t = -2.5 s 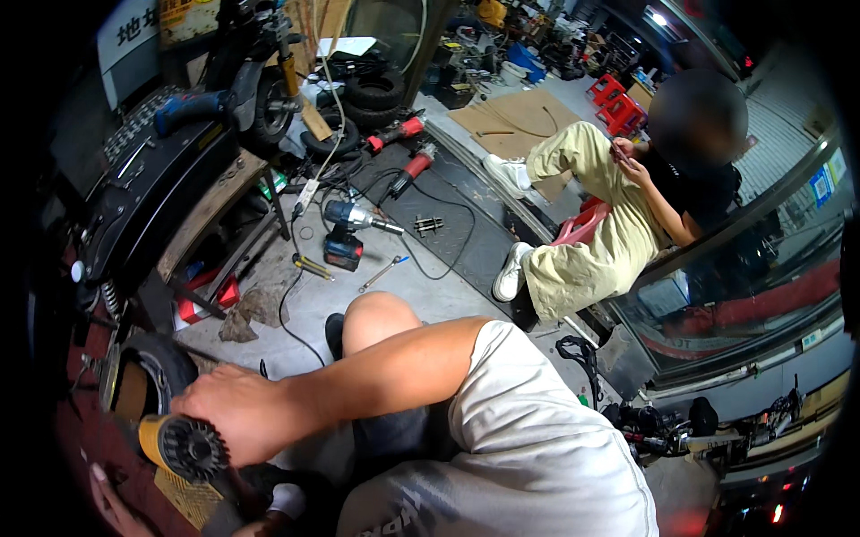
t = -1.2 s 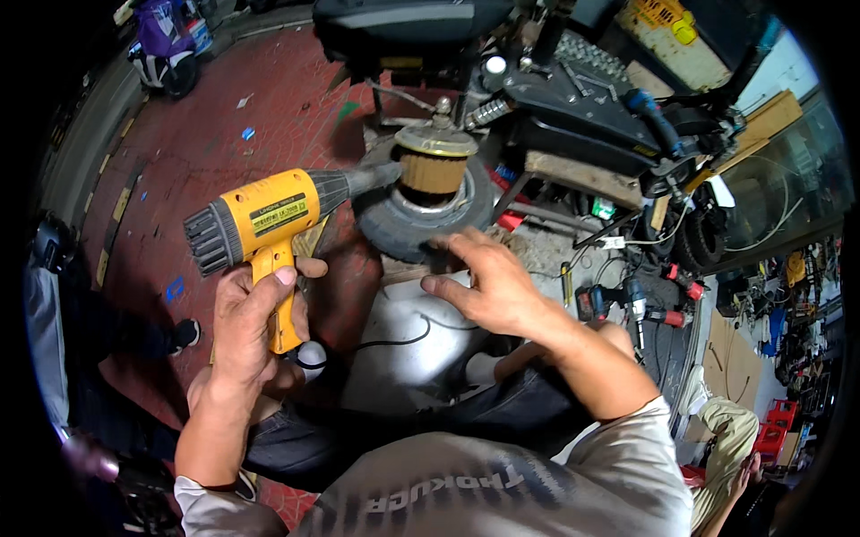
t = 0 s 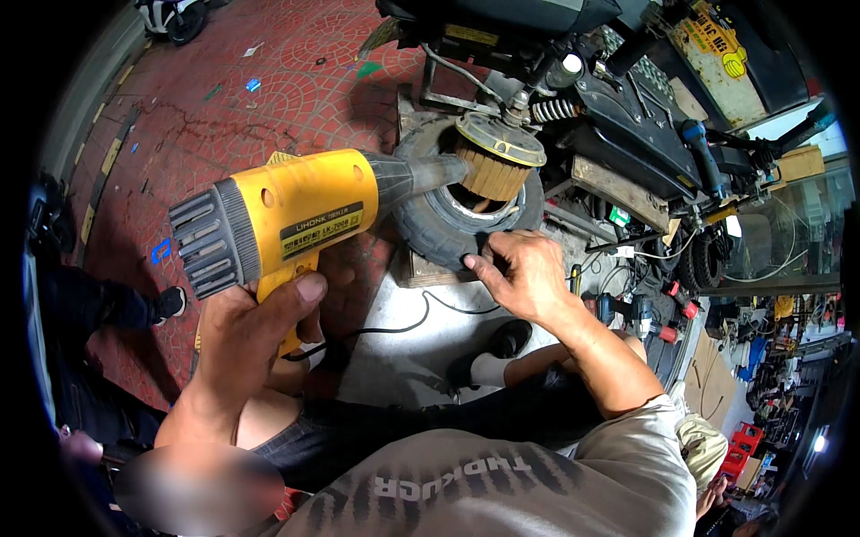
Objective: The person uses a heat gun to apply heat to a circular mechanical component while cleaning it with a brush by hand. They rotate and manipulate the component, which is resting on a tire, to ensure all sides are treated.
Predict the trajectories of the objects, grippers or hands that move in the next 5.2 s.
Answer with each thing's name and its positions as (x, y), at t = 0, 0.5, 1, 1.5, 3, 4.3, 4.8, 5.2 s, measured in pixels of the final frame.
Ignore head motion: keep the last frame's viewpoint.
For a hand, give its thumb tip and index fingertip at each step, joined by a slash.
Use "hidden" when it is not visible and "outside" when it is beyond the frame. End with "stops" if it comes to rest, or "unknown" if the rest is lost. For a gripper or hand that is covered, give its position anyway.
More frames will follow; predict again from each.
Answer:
yellow heat gun: (304, 209) (318, 208) (308, 205) (304, 202) (307, 199) (302, 192) (301, 199) (324, 212)
left hand: (311, 280)/(321, 244) (323, 281)/(329, 243) (314, 272)/(324, 234) (313, 265)/(326, 234) (315, 264)/(330, 229) (308, 256)/(326, 224) (306, 262)/(325, 231) (324, 272)/(338, 239)

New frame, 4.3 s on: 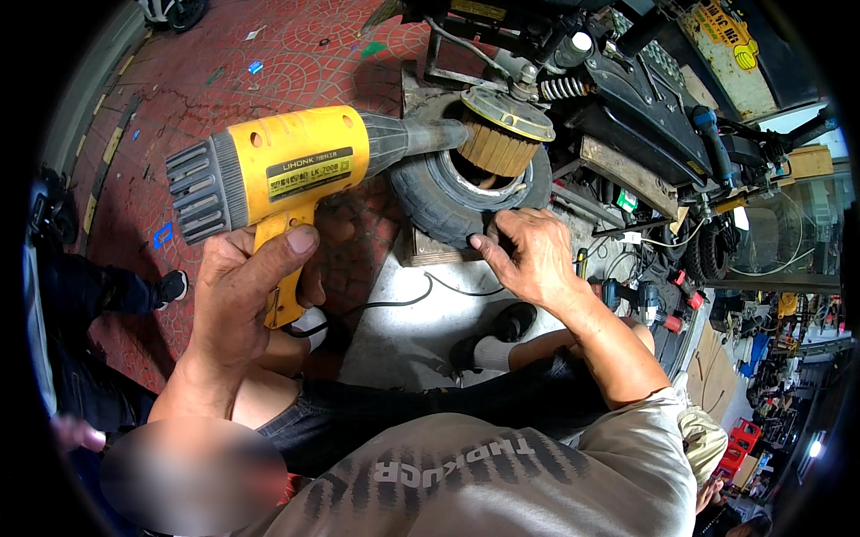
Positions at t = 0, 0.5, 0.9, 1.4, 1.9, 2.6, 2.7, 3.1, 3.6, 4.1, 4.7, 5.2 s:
yellow heat gun: (298, 162) (297, 169) (321, 183) (289, 151) (299, 155) (288, 146) (302, 152) (297, 141) (303, 137) (335, 143) (343, 154) (333, 161)
left hand: (302, 227)/(323, 196) (301, 234)/(323, 204) (320, 245)/(336, 212) (292, 217)/(323, 198) (301, 210)/(326, 200) (293, 199)/(323, 190) (302, 207)/(328, 195) (302, 198)/(328, 194) (306, 198)/(330, 191) (339, 204)/(353, 194) (341, 215)/(350, 190) (327, 224)/(333, 212)
right hand: (480, 244)/(506, 244) (480, 242)/(506, 243) (480, 242)/(507, 243) (480, 242)/(507, 245) (479, 242)/(507, 244) (480, 243)/(508, 243) (480, 243)/(508, 243) (481, 244)/(507, 243) (483, 243)/(510, 242) (485, 238)/(513, 236) (479, 234)/(495, 215) (481, 234)/(509, 234)

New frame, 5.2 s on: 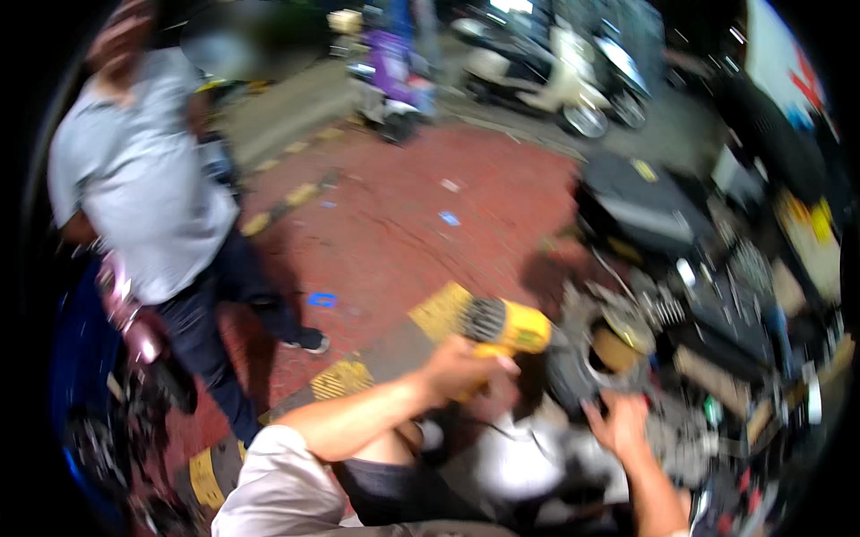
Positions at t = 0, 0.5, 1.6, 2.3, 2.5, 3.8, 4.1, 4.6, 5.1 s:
yellow heat gun: (521, 329) (511, 324) (538, 353) (627, 386) (651, 404) (637, 405) (642, 414) (713, 429) (709, 438)
left hand: (506, 363)/(508, 358) (503, 362)/(508, 347) (519, 380)/(500, 391) (611, 424)/(593, 413) (635, 442)/(618, 429) (618, 432)/(612, 419) (623, 444)/(617, 426) (662, 471)/(680, 435) (607, 333)/(593, 337)
right hand: (588, 406)/(607, 411) (584, 411)/(599, 412) (569, 417)/(583, 404) (587, 416)/(587, 424) (602, 412)/(592, 426) (587, 419)/(584, 441) (575, 421)/(575, 438) (668, 470)/(681, 444) (693, 471)/(697, 442)

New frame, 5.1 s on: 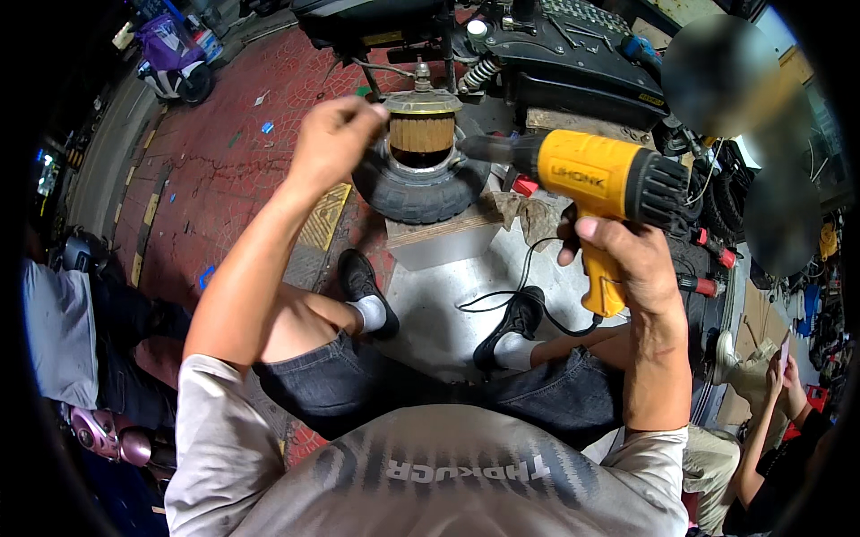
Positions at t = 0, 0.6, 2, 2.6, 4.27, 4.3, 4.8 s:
yellow heat gun: (589, 172) (589, 145) (554, 131) (573, 143) (458, 159) (457, 157) (473, 155)
round hub motor stator with cover and axle: (422, 122) (438, 123) (398, 131) (423, 124) stops
left hand: (390, 119)/(383, 133) (415, 65)/(399, 57) (399, 79)/(395, 85) (433, 79)/(433, 78) (435, 83)/(413, 72) (425, 84)/(404, 70) (423, 84)/(418, 78)
right hand: (590, 224)/(576, 185) (591, 207)/(582, 178) (531, 132)/(521, 139) (518, 161)/(529, 160) (457, 190)/(472, 172) (451, 187)/(469, 167) (454, 179)/(468, 160)

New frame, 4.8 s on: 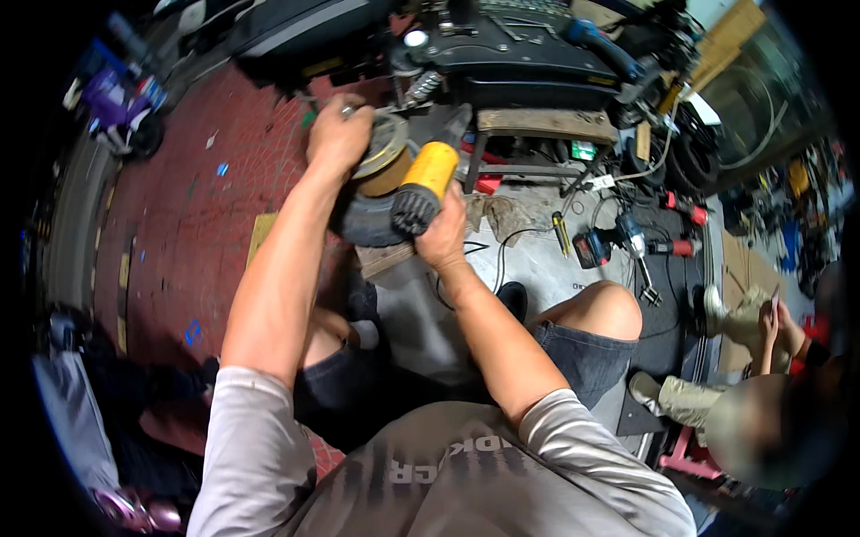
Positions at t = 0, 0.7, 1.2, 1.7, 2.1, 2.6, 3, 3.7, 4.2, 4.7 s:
yellow heat gun: (430, 172) (437, 172) (438, 172) (435, 175) (452, 161) (539, 146) (555, 121) (537, 126) stops
round hub motor stator with cover and axle: (380, 153) (369, 144) (351, 162) (350, 164) (355, 163) (340, 167) (330, 166) (338, 166) stops
left hand: (369, 108)/(363, 101) (345, 102)/(350, 91) (317, 135)/(323, 104) (315, 135)/(305, 98) (313, 137)/(314, 128) (300, 138)/(313, 137) (295, 138)/(309, 137) (303, 133)/(319, 137) (304, 137)/(293, 128) (301, 139)/(296, 139)
right hand: (415, 200)/(426, 178) (422, 206)/(427, 183) (427, 211)/(426, 189) (422, 211)/(423, 188) (450, 204)/(449, 184) (541, 181)/(534, 156) (557, 162)/(545, 138) (539, 163)/(536, 153) (539, 168)/(537, 157) (542, 167)/(541, 148)

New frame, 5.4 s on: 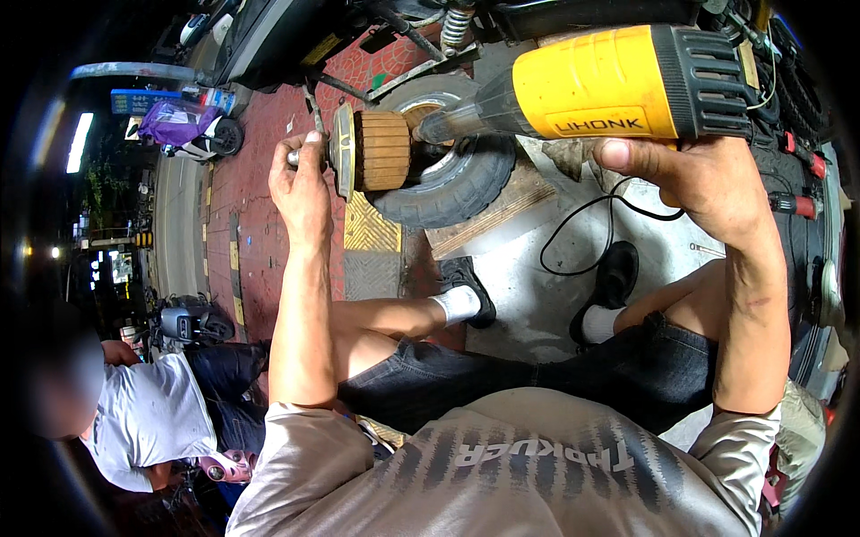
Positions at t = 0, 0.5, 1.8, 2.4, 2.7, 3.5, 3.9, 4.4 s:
yellow heat gun: (589, 85) (596, 103) (591, 111) (591, 117) (569, 116) (589, 98) (607, 122) (553, 129)
left hand: (312, 137)/(318, 139) (314, 136)/(321, 140) (315, 137)/(319, 140) (317, 135)/(323, 140) (316, 134)/(321, 139) (212, 174)/(249, 136) (255, 151)/(276, 141) (241, 166)/(266, 147)
right hand: (599, 151)/(604, 108) (604, 174)/(608, 124) (603, 178)/(602, 133) (601, 186)/(594, 137) (578, 189)/(572, 129) (590, 139)/(573, 141) (605, 161)/(589, 159) (542, 182)/(523, 158)

